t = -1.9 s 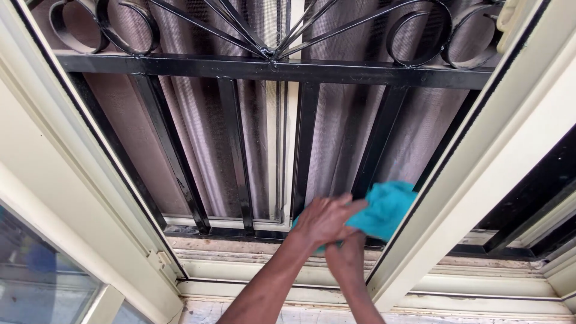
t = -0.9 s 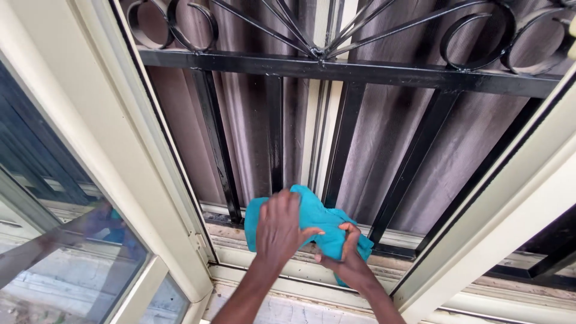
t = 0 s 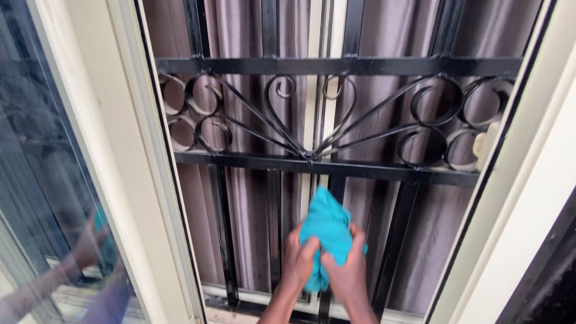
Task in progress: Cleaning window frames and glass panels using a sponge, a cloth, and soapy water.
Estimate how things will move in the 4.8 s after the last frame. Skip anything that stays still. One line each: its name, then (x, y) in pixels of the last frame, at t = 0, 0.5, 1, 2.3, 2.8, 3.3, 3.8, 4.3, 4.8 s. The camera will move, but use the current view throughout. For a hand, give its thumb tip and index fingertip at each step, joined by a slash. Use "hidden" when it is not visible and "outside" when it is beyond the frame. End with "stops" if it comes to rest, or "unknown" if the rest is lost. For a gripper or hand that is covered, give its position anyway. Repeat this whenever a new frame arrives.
teal cloth: (326, 234) (334, 198) (281, 210) (277, 279) (278, 219) (261, 235) (209, 178) (220, 228) (229, 260)
left hand: (315, 235)/(322, 220) (323, 211)/(318, 193) (268, 220)/(262, 204) (269, 276)/(268, 271) (272, 231)/(269, 217) (261, 254)/(239, 237) (210, 193)/(203, 191) (220, 242)/(216, 241) (231, 273)/(226, 268)
right hand: (326, 249)/(349, 222) (336, 216)/(365, 185) (280, 221)/(299, 192) (280, 289)/(289, 260) (279, 237)/(293, 212) (270, 250)/(286, 223) (207, 185)/(215, 176) (213, 230)/(225, 215) (223, 263)/(236, 248)

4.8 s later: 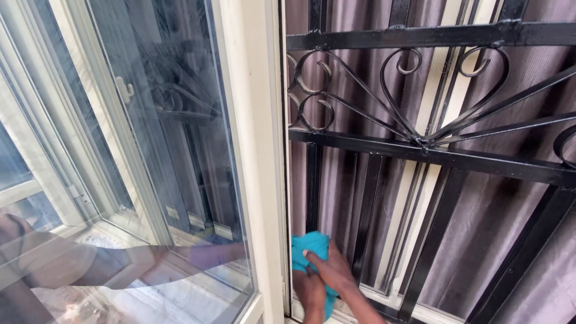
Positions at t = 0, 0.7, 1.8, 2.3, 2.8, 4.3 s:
teal cloth: (311, 252) (349, 261) (315, 321) (323, 280) outside outside
left hand: (310, 264)/(304, 259) (344, 262)/(334, 250) (310, 315)/(300, 306) (320, 283)/(311, 280) outside/(362, 306) (315, 290)/(313, 289)
right hand: (308, 253)/(320, 241) (349, 251)/(349, 248) (319, 323)/outside (328, 282)/(321, 290) outside/(402, 317) (324, 297)/(327, 299)

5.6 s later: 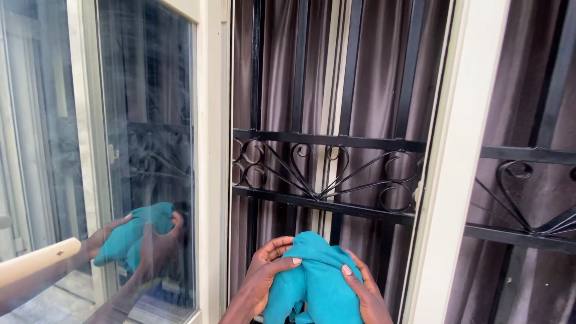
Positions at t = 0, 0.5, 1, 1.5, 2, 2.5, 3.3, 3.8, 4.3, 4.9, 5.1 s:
teal cloth: (315, 279) (337, 262) (374, 163) (351, 104) (347, 54) (326, 78) (327, 30) (315, 55) (296, 30) (269, 130) (278, 150)
left hand: (298, 259)/(295, 241) (314, 227)/(330, 227) (318, 135)/(318, 127) (316, 110)/(306, 83) (308, 110)/(292, 81) (308, 79)/(285, 46) (306, 62)/(290, 34) (305, 62)/(293, 51) (312, 89)/(300, 85) (269, 166)/(269, 146) (265, 178)/(270, 171)
right hand: (347, 264)/(345, 254) (339, 265)/(348, 231) (362, 159)/(395, 130) (347, 135)/(353, 97) (338, 74)/(347, 36) (321, 94)/(324, 59) (316, 37)/(319, 6) (311, 62)/(309, 34) (284, 53)/(293, 18) (266, 138)/(253, 118) (272, 164)/(261, 143)

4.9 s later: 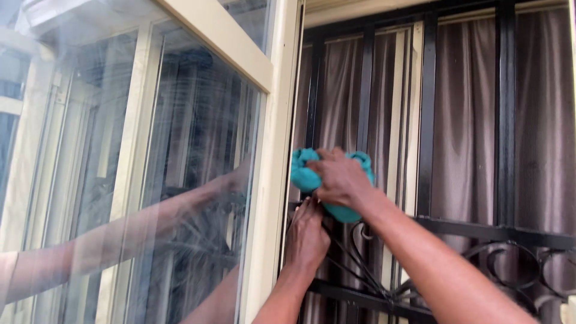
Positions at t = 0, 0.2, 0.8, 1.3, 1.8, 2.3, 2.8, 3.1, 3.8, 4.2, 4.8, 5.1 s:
teal cloth: (326, 180) (334, 204) (362, 259) outside outside outside outside outside outside outside outside outside
left hand: (324, 223)/(324, 199) (316, 238)/(322, 229) (337, 295)/(332, 258) outside outside outside outside outside outside outside outside outside
right hand: (322, 190)/(307, 167) (328, 221)/(314, 196) (360, 279)/(350, 262) outside outside outside outside outside outside outside outside outside

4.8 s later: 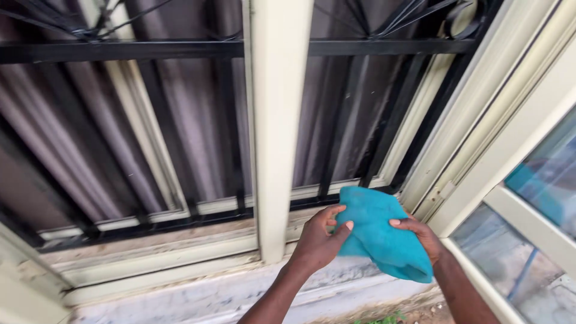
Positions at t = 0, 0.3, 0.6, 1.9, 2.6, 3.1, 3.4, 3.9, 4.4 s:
teal cloth: (383, 232) (352, 219) (359, 211) (359, 211) hidden hidden hidden hidden hidden
left hand: (350, 226)/(341, 207) (360, 222)/(349, 208) (359, 209)/(354, 202) outside outside outside outside outside outside
right hand: (385, 223)/(371, 210) (367, 213)/(384, 197) (379, 209)/(394, 196) outside outside outside outside outside outside

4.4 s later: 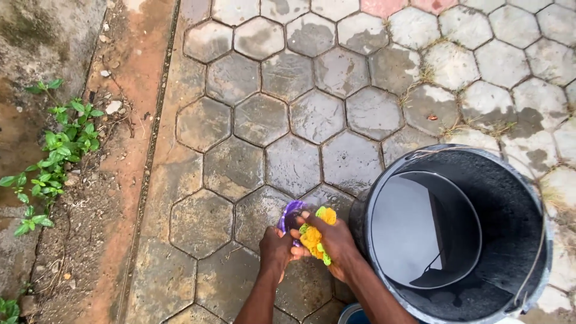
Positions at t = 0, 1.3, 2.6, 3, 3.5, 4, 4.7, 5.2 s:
yellow and green mesh sponge: (317, 236) (362, 319) (386, 298) (377, 302) (373, 301) (369, 301) outside outside
small purple bowl: (295, 222) (318, 258) (300, 267) stops
left hand: (293, 235)/(286, 236) (315, 281)/(318, 282) (390, 296)/(368, 280) (380, 282)/(365, 273) (388, 281)/(372, 274) (369, 284)/(353, 280) (373, 318)/(363, 317) outside
right hand: (308, 211)/(303, 217) (355, 286)/(352, 306) (357, 303)/(369, 291) (351, 306)/(355, 294) (347, 318)/(352, 293) (353, 307)/(354, 300) outside/(356, 318) outside

